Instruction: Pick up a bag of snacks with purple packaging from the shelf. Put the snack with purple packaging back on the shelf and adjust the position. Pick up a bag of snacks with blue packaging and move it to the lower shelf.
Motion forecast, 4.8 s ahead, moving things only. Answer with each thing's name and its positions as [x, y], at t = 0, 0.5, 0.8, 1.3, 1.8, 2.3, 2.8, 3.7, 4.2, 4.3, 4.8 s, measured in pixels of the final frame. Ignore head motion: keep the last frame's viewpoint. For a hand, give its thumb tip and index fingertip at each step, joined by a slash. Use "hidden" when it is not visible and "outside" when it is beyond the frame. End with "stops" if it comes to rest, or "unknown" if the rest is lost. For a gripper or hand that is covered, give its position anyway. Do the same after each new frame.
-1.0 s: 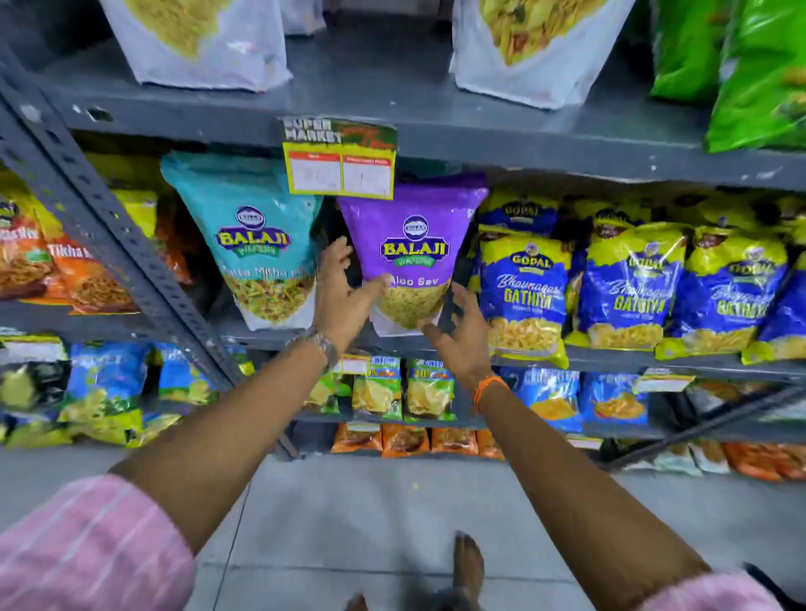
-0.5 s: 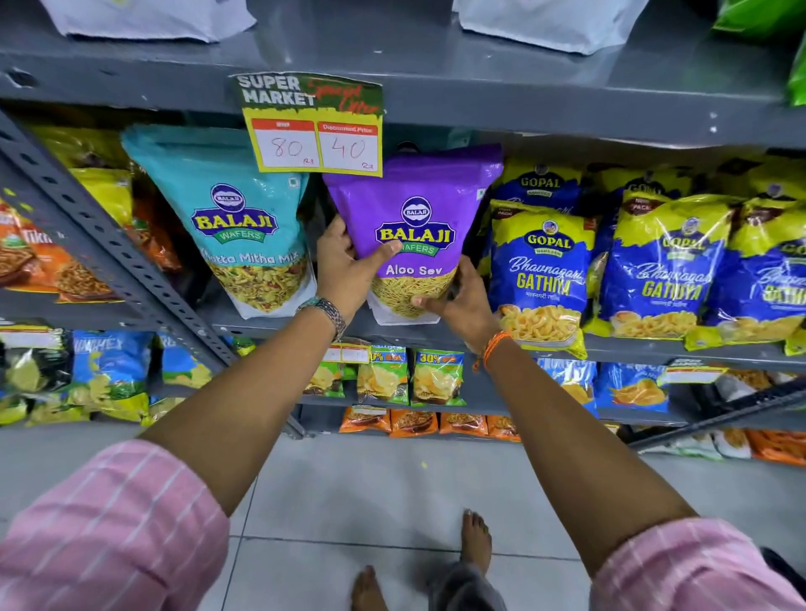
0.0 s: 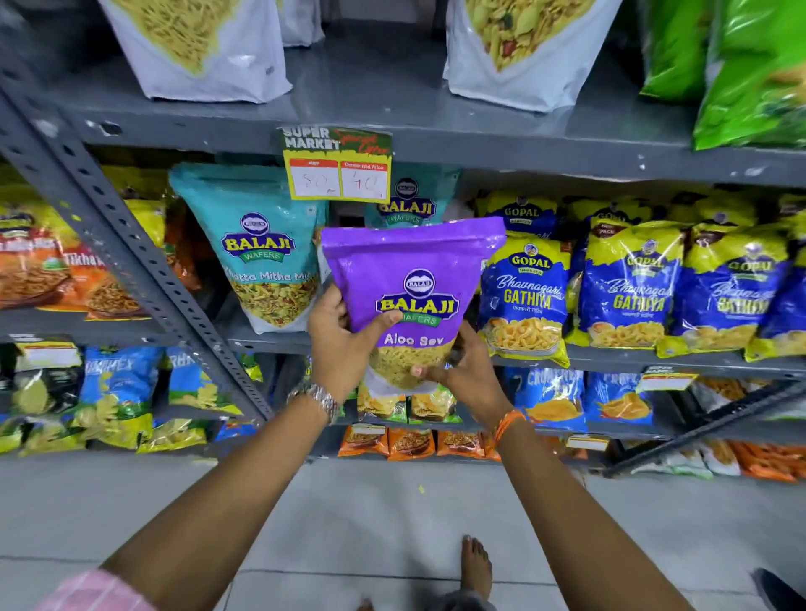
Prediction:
purple Balaji Aloo Sev bag: [412, 309] [371, 221] outside outside outside stops
teal Balaji Khatta Mitha Mix bag: [526, 40] [526, 40] [526, 40] [526, 40] [526, 40] outside outside [549, 78] [416, 287] [411, 291] [408, 264]
left hand: [396, 317]/[367, 288] [349, 200]/[289, 153] outside outside outside [571, 25]/outside [570, 49]/outside [493, 265]/[419, 171] [414, 344]/[373, 307] [412, 346]/[371, 309] [410, 324]/[368, 291]
right hand: [410, 371]/[434, 322] [407, 333]/[443, 253] [382, 148]/[428, 39] outside outside outside outside [634, 80]/outside [445, 294]/[456, 250] [437, 297]/[446, 256] [427, 270]/[438, 240]

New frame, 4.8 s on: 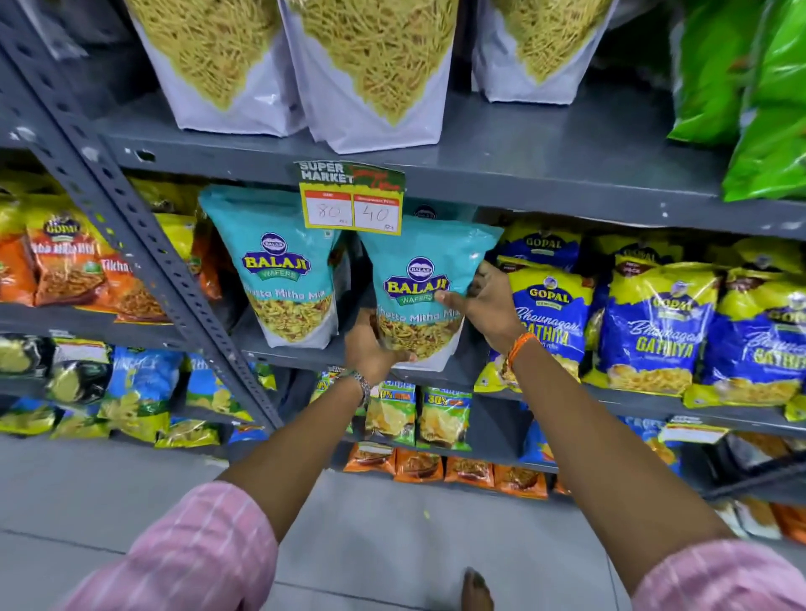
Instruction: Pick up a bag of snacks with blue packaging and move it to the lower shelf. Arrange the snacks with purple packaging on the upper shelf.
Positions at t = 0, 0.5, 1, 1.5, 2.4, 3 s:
purple Balaji Aloo Sev bag: [375, 50] [375, 50] [375, 50] [375, 50] outside outside
left hand: [419, 353]/[381, 317] [416, 351]/[377, 311] [360, 344]/[338, 315] [341, 136]/[276, 59] [497, 114]/[462, 17] [499, 115]/[463, 13]
right hand: [438, 302]/[453, 272] [433, 294]/[449, 267] [439, 311]/[480, 278] [428, 59]/[464, 30] [567, 56]/[583, 20] [573, 59]/[599, 38]

